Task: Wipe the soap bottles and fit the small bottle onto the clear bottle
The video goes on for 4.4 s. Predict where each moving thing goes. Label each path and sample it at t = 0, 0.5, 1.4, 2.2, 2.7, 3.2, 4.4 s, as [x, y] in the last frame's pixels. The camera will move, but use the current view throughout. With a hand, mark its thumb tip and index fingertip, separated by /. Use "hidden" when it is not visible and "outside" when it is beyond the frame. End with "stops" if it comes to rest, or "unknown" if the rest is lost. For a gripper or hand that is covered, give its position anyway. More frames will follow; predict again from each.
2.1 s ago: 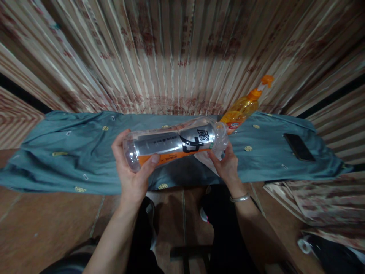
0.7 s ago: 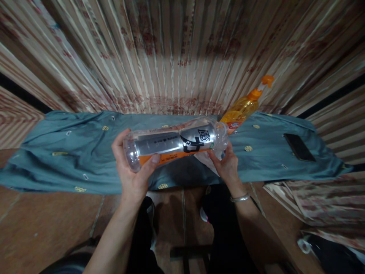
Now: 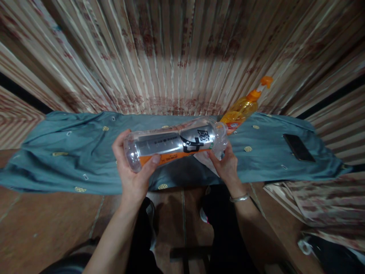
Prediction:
left hand: [160, 156]/[131, 132] [160, 156]/[131, 133] [157, 155]/[130, 135] [155, 147]/[133, 127] [161, 154]/[135, 129] stops

